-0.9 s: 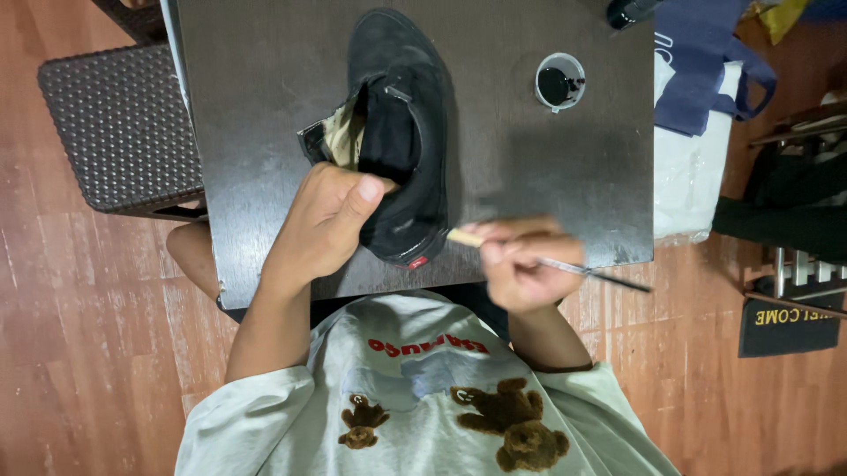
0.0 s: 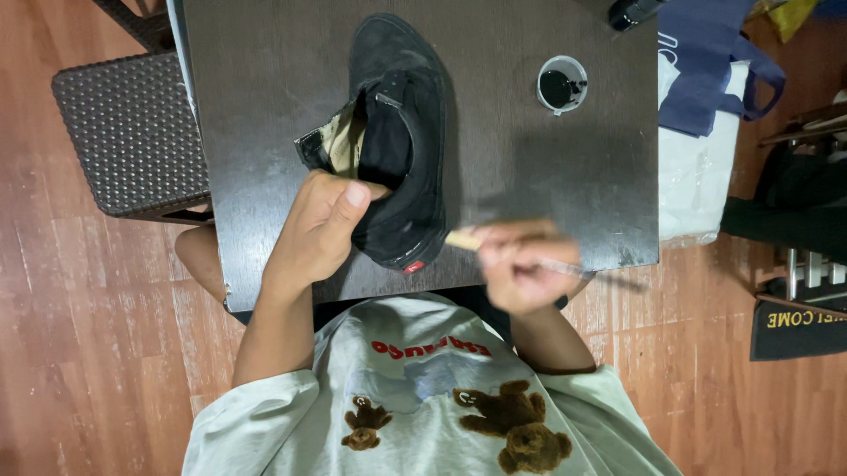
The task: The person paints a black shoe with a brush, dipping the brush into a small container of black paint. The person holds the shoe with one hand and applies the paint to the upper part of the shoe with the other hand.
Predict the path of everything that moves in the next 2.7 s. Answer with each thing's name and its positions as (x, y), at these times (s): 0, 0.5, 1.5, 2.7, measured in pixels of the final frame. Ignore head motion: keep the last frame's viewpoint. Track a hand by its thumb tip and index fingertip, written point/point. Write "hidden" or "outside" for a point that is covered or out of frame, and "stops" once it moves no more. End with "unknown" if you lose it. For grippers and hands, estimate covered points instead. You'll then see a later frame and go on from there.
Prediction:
thin paintbrush: (540, 260) (523, 305) (509, 333) (510, 332)
left hand: (363, 178)/(345, 239) (365, 175)/(341, 238) (378, 180)/(345, 239) (392, 184)/(347, 238)
right hand: (481, 254)/(492, 271) (470, 273)/(477, 290) (453, 309)/(453, 318) (456, 302)/(459, 313)

